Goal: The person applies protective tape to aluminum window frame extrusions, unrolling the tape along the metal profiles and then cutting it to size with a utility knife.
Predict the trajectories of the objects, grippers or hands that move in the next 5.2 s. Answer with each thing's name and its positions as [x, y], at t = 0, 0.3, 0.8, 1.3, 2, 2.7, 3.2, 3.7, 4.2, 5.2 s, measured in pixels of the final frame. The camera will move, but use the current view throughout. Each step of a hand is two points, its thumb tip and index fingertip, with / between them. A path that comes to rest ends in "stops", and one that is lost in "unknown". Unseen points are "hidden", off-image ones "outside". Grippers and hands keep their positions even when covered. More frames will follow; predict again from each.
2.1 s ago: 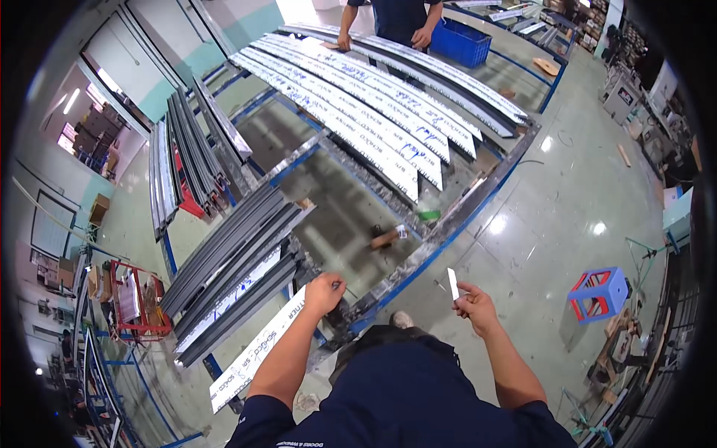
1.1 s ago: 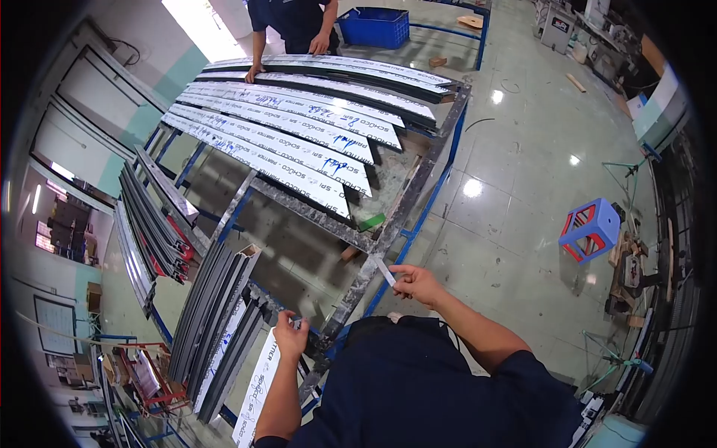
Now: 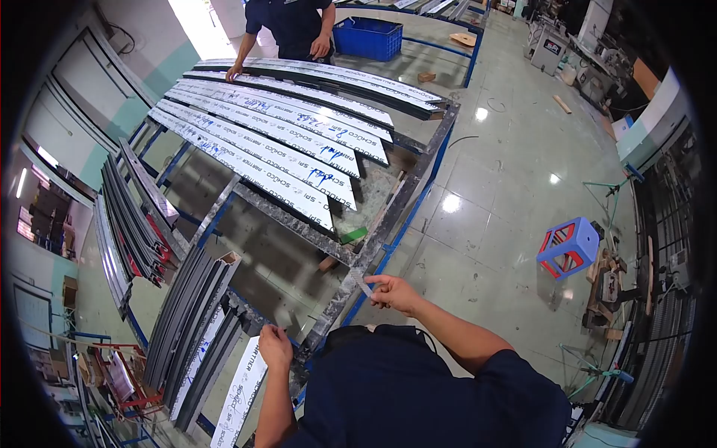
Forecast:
short mitered aluminum profile with white printed tape: [243, 390] [239, 396] [231, 396] [234, 388] [231, 389] [233, 387] [234, 387] [232, 385] [228, 396] [225, 401]
flat steel utility knife blade: [365, 288] [364, 287] [373, 296] [309, 254] [305, 256] [303, 255] [306, 257] [310, 265] [293, 353] [287, 355]
left hand: [280, 329]/[273, 331] [283, 328]/[277, 331] [270, 336]/[266, 343] [271, 338]/[272, 346] [269, 331]/[265, 342] [261, 334]/[262, 345] [255, 334]/[258, 346] [261, 352]/[250, 336] [263, 359]/[276, 367] [262, 353]/[261, 342]
right hand: [371, 295]/[365, 281] [371, 296]/[365, 281] [378, 304]/[372, 286] [325, 260]/[311, 252] [321, 257]/[307, 253] [319, 255]/[305, 250] [320, 258]/[308, 252] [325, 268]/[312, 261] [298, 348]/[292, 345] [298, 350]/[304, 355]

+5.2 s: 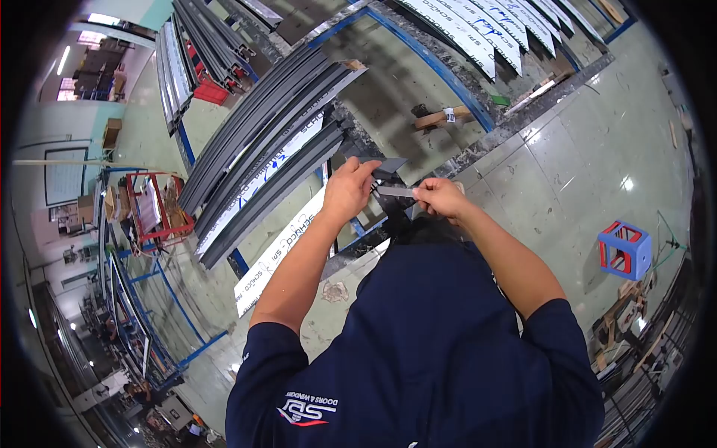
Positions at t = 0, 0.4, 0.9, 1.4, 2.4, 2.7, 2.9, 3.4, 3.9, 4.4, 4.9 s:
flat steel utility knife blade: [398, 192] [391, 183] [388, 181] [387, 180] [385, 177] [385, 167] [383, 161] [373, 162] [362, 158] [346, 141] [476, 153]
left hand: [371, 180]/[377, 165] [377, 180]/[380, 172] [376, 184]/[377, 179] [376, 186]/[375, 182] [372, 185]/[372, 180] [373, 184]/[372, 178] [373, 183]/[371, 178] [375, 179]/[374, 175] [374, 176]/[373, 172] [358, 180]/[359, 189] [357, 162]/[343, 169]
right hand: [414, 191]/[419, 198] [396, 181]/[400, 189] [392, 182]/[394, 184] [390, 177]/[394, 183] [393, 174]/[397, 178] [392, 165]/[398, 166] [393, 155]/[395, 155] [377, 157]/[381, 157] [368, 151]/[371, 151] [361, 137]/[365, 137] [496, 157]/[497, 163]

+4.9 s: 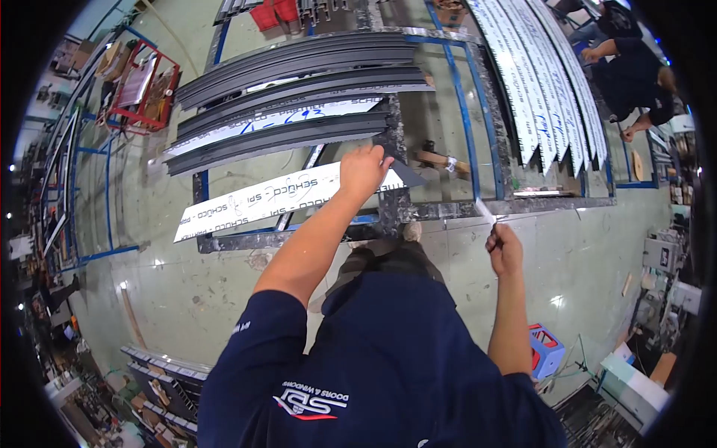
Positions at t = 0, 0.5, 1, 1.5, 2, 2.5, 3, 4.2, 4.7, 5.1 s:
flat steel utility knife blade: [485, 212] [490, 266] [451, 265] [317, 256] [260, 170] [286, 168] [266, 164] stops
left hand: [390, 160]/[374, 158] [385, 208]/[374, 211] [365, 255]/[368, 247] [282, 246]/[297, 255] [174, 243]/[174, 238] [172, 240]/[176, 240] [176, 240]/[177, 236] [175, 239]/[172, 241] stops
right hand: [499, 223]/[497, 228] [498, 277]/[498, 277] [462, 275]/[457, 266] [340, 271]/[336, 263] [268, 182]/[272, 169] [281, 180]/[294, 164] [276, 174]/[286, 160] stops

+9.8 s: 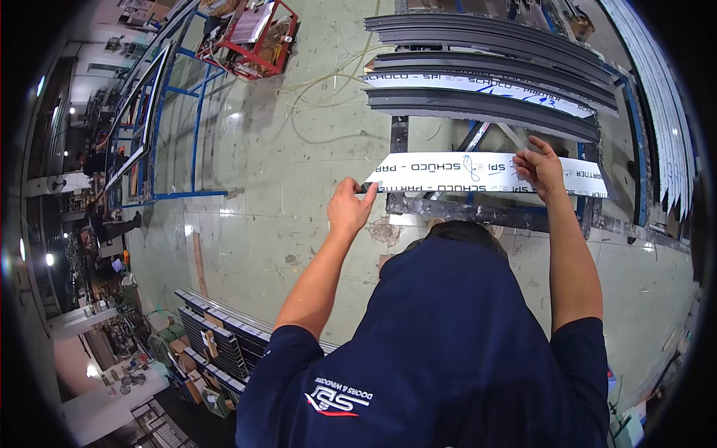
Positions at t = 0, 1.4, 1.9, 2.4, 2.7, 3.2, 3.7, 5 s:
short mitered aluminum profile with white printed tape: [488, 172] [494, 173] [497, 174] [497, 173] [496, 173] [486, 177] [483, 178] [472, 177]
flat steel utility knife blade: [513, 138] [513, 138] [514, 139] [513, 138] [515, 135] [423, 208] [398, 219] [379, 196]
left hand: [370, 186]/[357, 191] [384, 177]/[374, 179] [389, 173]/[381, 173] [375, 166]/[372, 159] [381, 167]/[395, 158] [388, 162]/[390, 162] [395, 164]/[397, 165] [386, 194]/[390, 193]
right hand: [525, 149]/[530, 139] [525, 150]/[530, 139] [526, 150]/[530, 139] [526, 150]/[526, 141] [526, 151]/[525, 143] [426, 228]/[432, 220] [396, 238]/[401, 231] [376, 204]/[381, 201]

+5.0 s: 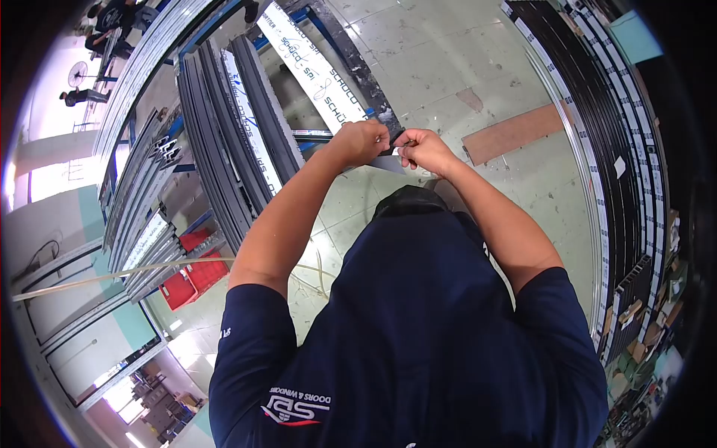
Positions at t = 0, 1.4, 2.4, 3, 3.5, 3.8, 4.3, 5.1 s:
short mitered aluminum profile with white printed tape: [318, 78] [314, 81] [313, 85] [313, 80] [308, 82] [312, 83] [311, 64] [300, 87]
flat steel utility knife blade: [391, 152] [387, 152] [372, 150] [359, 151] [367, 188] [467, 156] [542, 126] [562, 78]
left hand: [385, 146]/[381, 143] [381, 143]/[380, 140] [378, 137]/[379, 135] [375, 126]/[372, 126] [353, 114]/[354, 118] [342, 125]/[336, 120] [360, 103]/[319, 104] [306, 108]/[331, 102]
right hand: [400, 151]/[395, 148] [397, 155]/[394, 151] [386, 153]/[382, 150] [373, 156]/[370, 154] [390, 178]/[384, 175] [485, 161]/[483, 155] [558, 131]/[556, 126] [571, 90]/[568, 85]

